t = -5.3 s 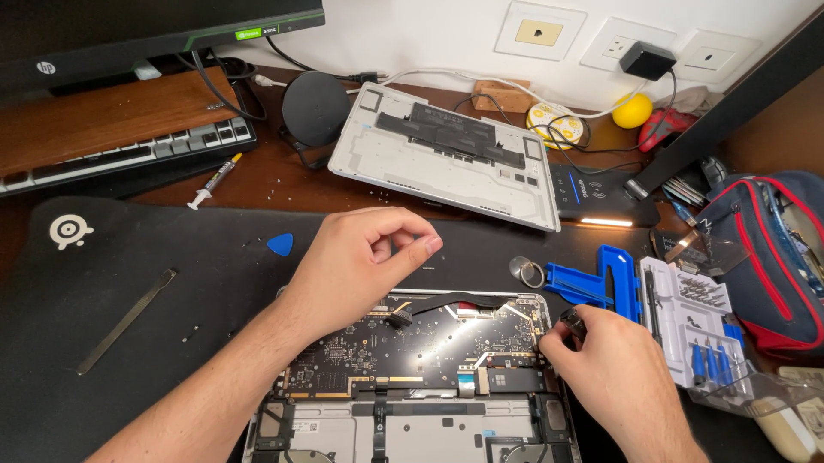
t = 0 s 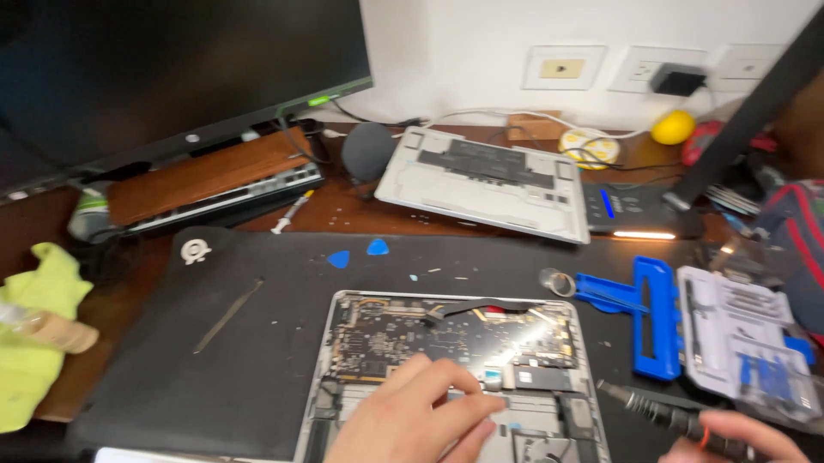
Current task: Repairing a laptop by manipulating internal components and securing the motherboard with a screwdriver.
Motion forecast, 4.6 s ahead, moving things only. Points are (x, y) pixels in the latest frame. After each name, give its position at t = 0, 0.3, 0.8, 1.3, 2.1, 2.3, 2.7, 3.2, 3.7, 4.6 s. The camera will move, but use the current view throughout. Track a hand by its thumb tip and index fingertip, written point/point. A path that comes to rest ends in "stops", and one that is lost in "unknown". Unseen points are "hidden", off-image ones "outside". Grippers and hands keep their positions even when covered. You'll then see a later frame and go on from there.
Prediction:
black precision screwdriver with red ring: (676, 419) (730, 393) (723, 398) (708, 396) (720, 397) (718, 396) (730, 397) stops
left hand: (494, 418)/(501, 396) (558, 375)/(537, 358) (580, 372)/(557, 349) (562, 365)/(565, 351) (556, 327)/(555, 343) (580, 346)/(564, 350) (588, 342)/(576, 342) (591, 289)/(616, 285) (536, 348)/(531, 339) (503, 360)/(505, 373)
right hand: (806, 433)/(753, 396) (793, 397)/(728, 377) (774, 406)/(713, 378) (758, 404)/(701, 378) (764, 404)/(708, 377) (767, 406)/(706, 378) (783, 405)/(716, 377) (773, 403)/(712, 374) stops

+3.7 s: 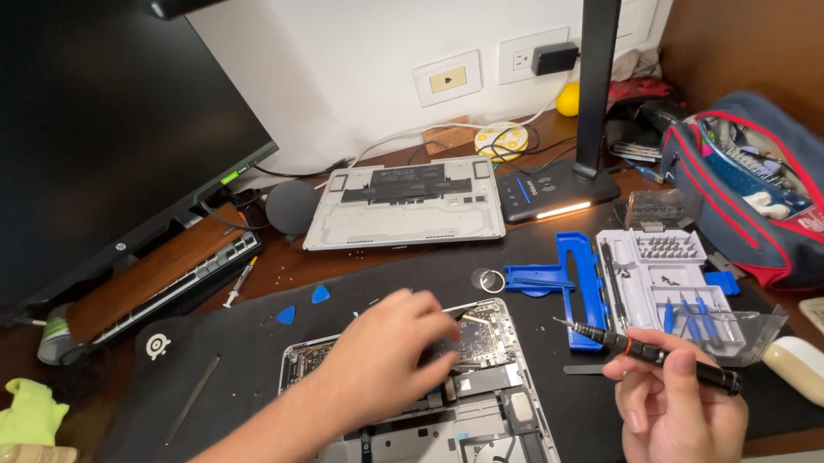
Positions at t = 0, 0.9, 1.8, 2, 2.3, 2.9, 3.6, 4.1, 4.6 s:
black precision screwdriver with red ring: (646, 352) (648, 351) (644, 352) (643, 351) (639, 353) (638, 349) (622, 359) (618, 359) (574, 340)
small metal bracket: hidden hidden (474, 342) (512, 354) hidden hidden hidden hidden hidden
left hand: (455, 353)/(454, 345) (438, 372)/(440, 385) (455, 345)/(465, 342) (488, 351)/(492, 351) (483, 317)/(497, 331) (499, 323)/(496, 337) (495, 317)/(495, 334) (498, 320)/(497, 335) (493, 315)/(495, 328)
right hand: (682, 345)/(636, 334) (681, 348)/(637, 334) (678, 349)/(634, 334) (679, 348)/(633, 334) (674, 349)/(628, 334) (671, 344)/(627, 334) (648, 342)/(611, 343) (641, 341)/(608, 342) (570, 322)/(558, 337)

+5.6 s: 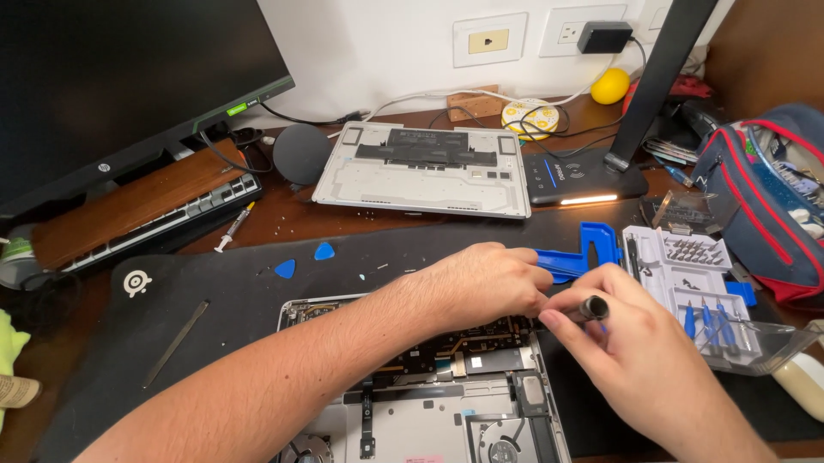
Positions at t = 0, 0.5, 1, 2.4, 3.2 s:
black precision screwdriver with red ring: (582, 311) (544, 299) hidden (536, 306) (531, 309)
right hand: (553, 315)/(551, 320) (537, 306)/(568, 298) (523, 296)/(557, 294) (541, 315)/(542, 295) (539, 302)/(544, 289)

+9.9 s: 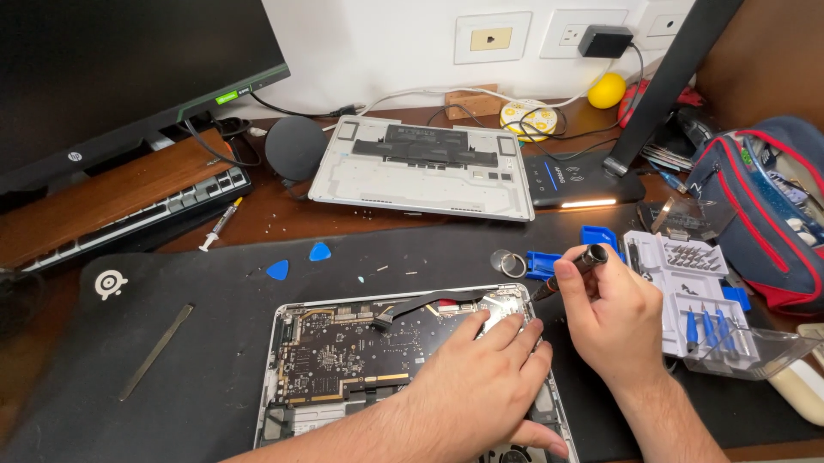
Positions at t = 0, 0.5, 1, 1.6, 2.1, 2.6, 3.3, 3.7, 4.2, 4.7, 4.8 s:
black precision screwdriver with red ring: (572, 271) (555, 266) (538, 282) (541, 271) (538, 271) (539, 275) (536, 263) (539, 271) (537, 266) (581, 254) (595, 284)
left hand: (564, 452)/(539, 341) (573, 453)/(541, 343) (565, 451)/(543, 346) (269, 219)/(299, 262) (377, 287)/(375, 289) (358, 266)/(356, 269) (245, 197)/(275, 216) (259, 201)/(284, 238) (259, 201)/(286, 233) (264, 204)/(290, 232) (266, 203)/(292, 234)
right hand: (565, 263)/(567, 270) (544, 271)/(550, 245) (523, 251)/(571, 253) (543, 270)/(559, 252) (534, 270)/(556, 251) (530, 273)/(553, 253) (511, 269)/(554, 261) (517, 258)/(564, 256) (521, 263)/(549, 265) (606, 239)/(596, 243) (628, 268)/(612, 272)

